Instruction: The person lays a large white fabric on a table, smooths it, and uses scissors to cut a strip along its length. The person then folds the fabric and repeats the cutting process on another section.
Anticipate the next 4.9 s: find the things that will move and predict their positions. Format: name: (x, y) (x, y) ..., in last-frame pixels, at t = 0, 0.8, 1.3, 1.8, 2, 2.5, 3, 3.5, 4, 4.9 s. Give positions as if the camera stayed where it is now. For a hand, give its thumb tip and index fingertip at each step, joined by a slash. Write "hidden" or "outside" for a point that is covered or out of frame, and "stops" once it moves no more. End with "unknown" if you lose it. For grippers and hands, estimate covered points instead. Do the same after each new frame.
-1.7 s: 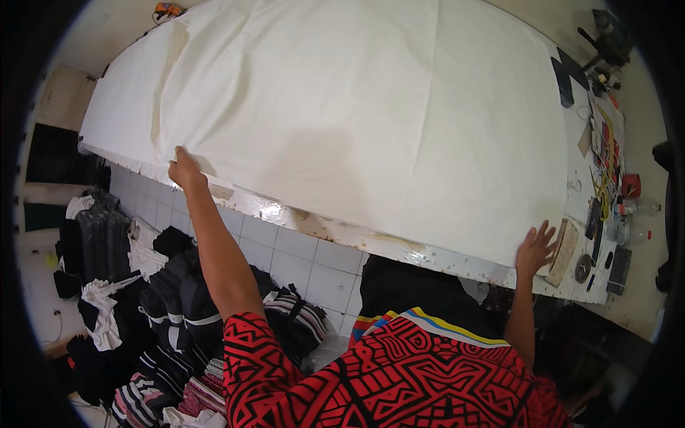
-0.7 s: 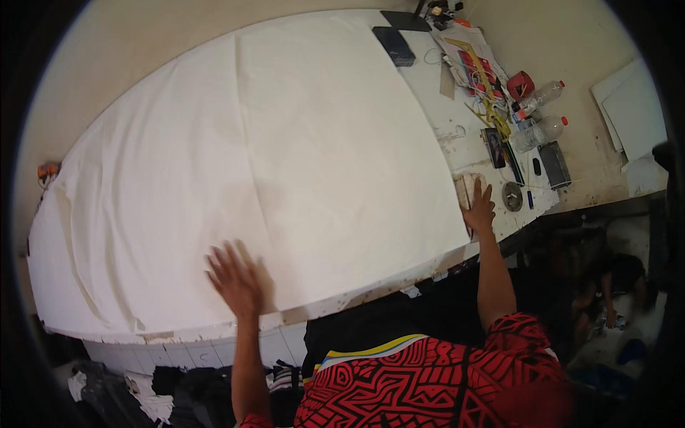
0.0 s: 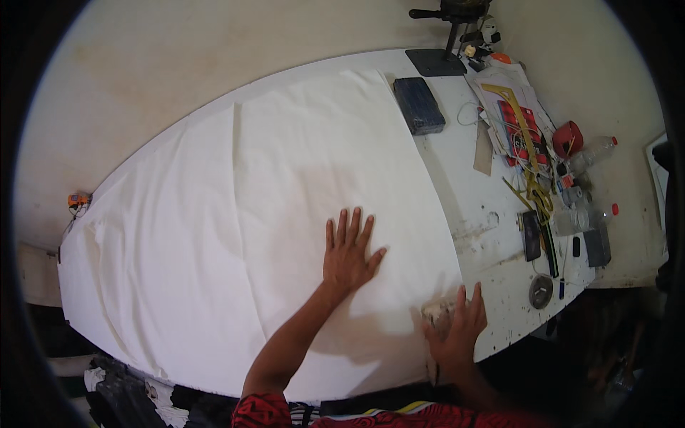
large white fabric: (257, 235) (293, 184) (277, 151) (256, 144) (256, 144) (256, 144) (256, 144) (88, 350) (75, 319) (76, 291)
beige wrapped brick weight: (440, 330) (443, 313) (443, 313) (443, 313) (443, 313) (443, 313) hidden hidden hidden hidden
dark blue block weight: (418, 105) (418, 105) (418, 105) (414, 100) (412, 85) (369, 78) (381, 83) (381, 83) hidden hidden
left hand: (382, 250)/(370, 217) (269, 118)/(260, 109) (262, 112)/(256, 105) (436, 184)/(431, 160) (433, 182)/(427, 160) (276, 265)/(268, 250) (253, 376)/(233, 360) (155, 385)/(155, 380) (170, 410)/(173, 410) (81, 339)/(80, 336)
right hand: (432, 320)/(460, 287) (374, 74)/(381, 70) (371, 73)/(375, 67) (414, 120)/(433, 96) (404, 84)/(415, 78) (372, 104)/(376, 88) (277, 204)/(284, 188) (127, 362)/(123, 355) (102, 348)/(105, 344) (75, 311)/(78, 315)

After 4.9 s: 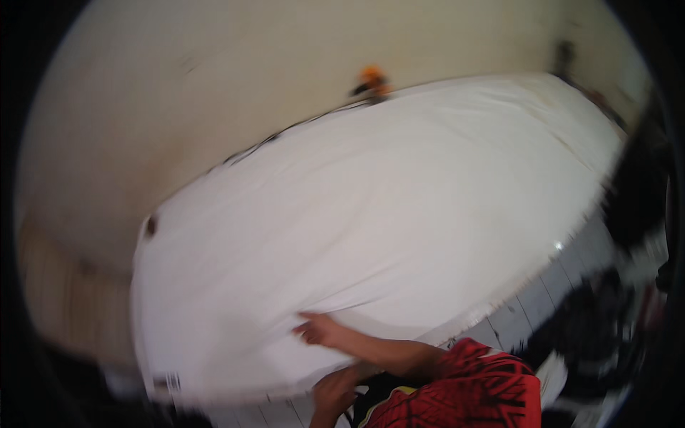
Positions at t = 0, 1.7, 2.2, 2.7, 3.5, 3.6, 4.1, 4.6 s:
large white fabric: (369, 219) (295, 261) (269, 263) (230, 263) (244, 257) (242, 255) (282, 268) (250, 259)
right hand: (296, 314)/(293, 330) outside (226, 387)/(232, 384) (201, 395)/(215, 394) (206, 387)/(213, 386) (206, 387)/(212, 385) (225, 382)/(232, 384) (276, 338)/(283, 332)

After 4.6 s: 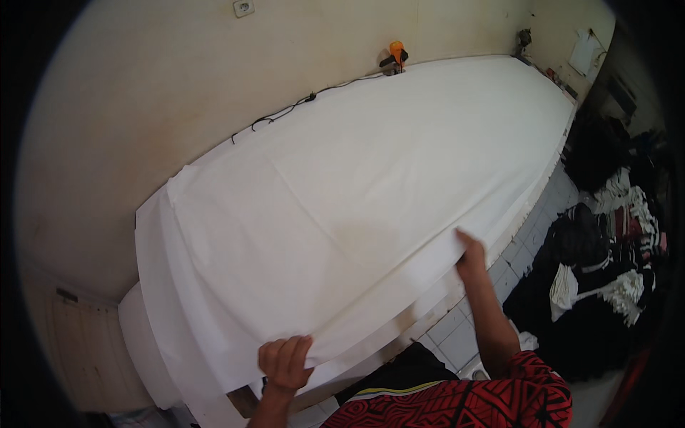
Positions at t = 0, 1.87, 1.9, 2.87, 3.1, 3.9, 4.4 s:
large white fabric: (353, 193) (382, 229) (384, 227) (472, 139) (476, 132) (501, 114) (528, 105)
left hand: (315, 359)/(305, 341) (313, 389)/(318, 383) (314, 389)/(319, 382) (480, 170)/(474, 155) (492, 168)/(488, 153) (554, 167)/(554, 159) (532, 117)/(526, 108)
right hand: (455, 232)/(447, 232) (499, 221)/(498, 221) (499, 222)/(498, 222) (533, 164)/(532, 170) (539, 166)/(538, 169) (552, 143)/(551, 148) (555, 131)/(557, 136)

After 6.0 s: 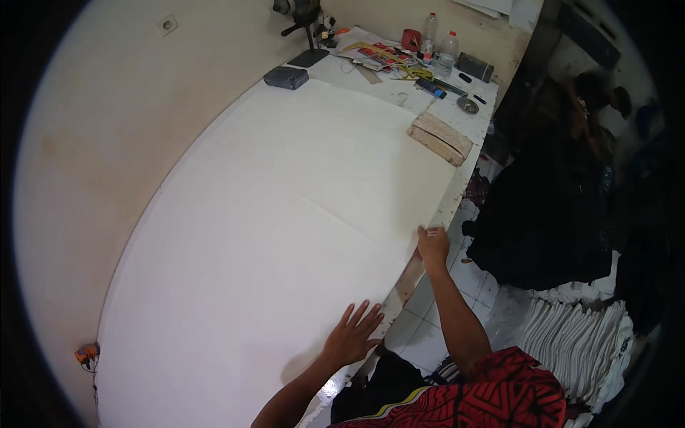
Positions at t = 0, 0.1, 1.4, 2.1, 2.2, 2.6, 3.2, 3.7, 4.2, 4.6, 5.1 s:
large white fabric: (262, 246) (262, 247) (155, 367) (155, 367) (155, 367) (155, 367) (155, 367) hidden hidden hidden hidden
left hand: (377, 340)/(379, 312) (382, 344)/(384, 316) outside outside outside outside unknown
right hand: (417, 231)/(423, 234) (422, 219)/(430, 218) outside outside outside unknown

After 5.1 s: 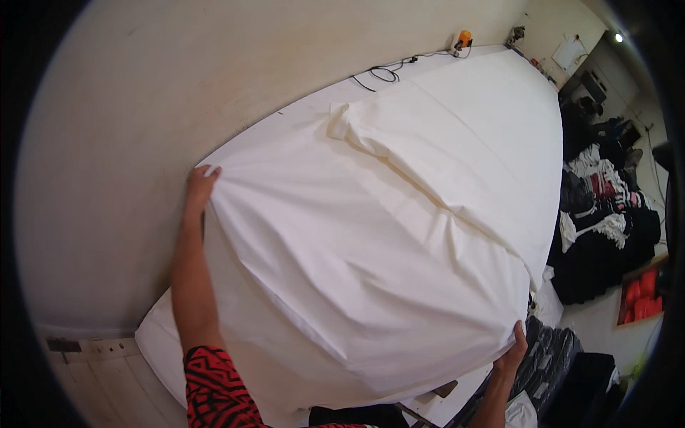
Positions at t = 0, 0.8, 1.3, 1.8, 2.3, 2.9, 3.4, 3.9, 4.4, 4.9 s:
large white fabric: (407, 214) (416, 209) (442, 219) (503, 253) (562, 290) (537, 258) (546, 256) (580, 279) (546, 314) (550, 307)
black scissors: (531, 303) hidden hidden hidden hidden hidden hidden hidden (528, 315) (537, 362)
left hand: (220, 170)/(214, 171) (230, 202)/(228, 198) (245, 203)/(234, 194) (386, 269)/(380, 245) (453, 391)/(460, 378) (456, 385)/(457, 382) (475, 364)/(478, 357) (493, 365)/(499, 361) (489, 359)/(488, 359) (466, 340)/(458, 332)
right hand: (514, 328)/(507, 317) (439, 407)/(429, 413) (435, 420)/(435, 420) (482, 353)/(474, 354) (481, 360)/(472, 366) (527, 265)/(524, 272) (536, 244)/(541, 236) (510, 326)/(509, 319) (523, 318)/(522, 313) (538, 373)/(531, 366)

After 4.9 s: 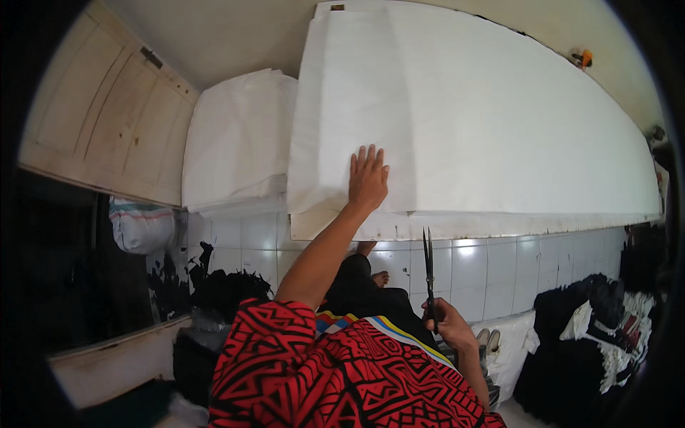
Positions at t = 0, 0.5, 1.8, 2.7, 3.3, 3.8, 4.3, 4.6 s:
large white fabric: (449, 123) (449, 123) (437, 106) (435, 92) (432, 77) (432, 76) (430, 68) (425, 63)
black scissors: (430, 287) (413, 254) (416, 190) (412, 138) (410, 111) (407, 97) (399, 72) (398, 63)
left hand: (385, 170)/(383, 152) (398, 208)/(409, 193) (399, 204)/(402, 193) (388, 189)/(389, 181) (301, 120)/(290, 114) (296, 129)/(290, 137) stops
right hand: (421, 320)/(424, 310) (401, 279)/(404, 278) (410, 203)/(412, 225) (406, 143)/(412, 173) (405, 114)/(411, 142) (400, 94)/(410, 122) (396, 70)/(405, 95) (392, 61)/(403, 85)

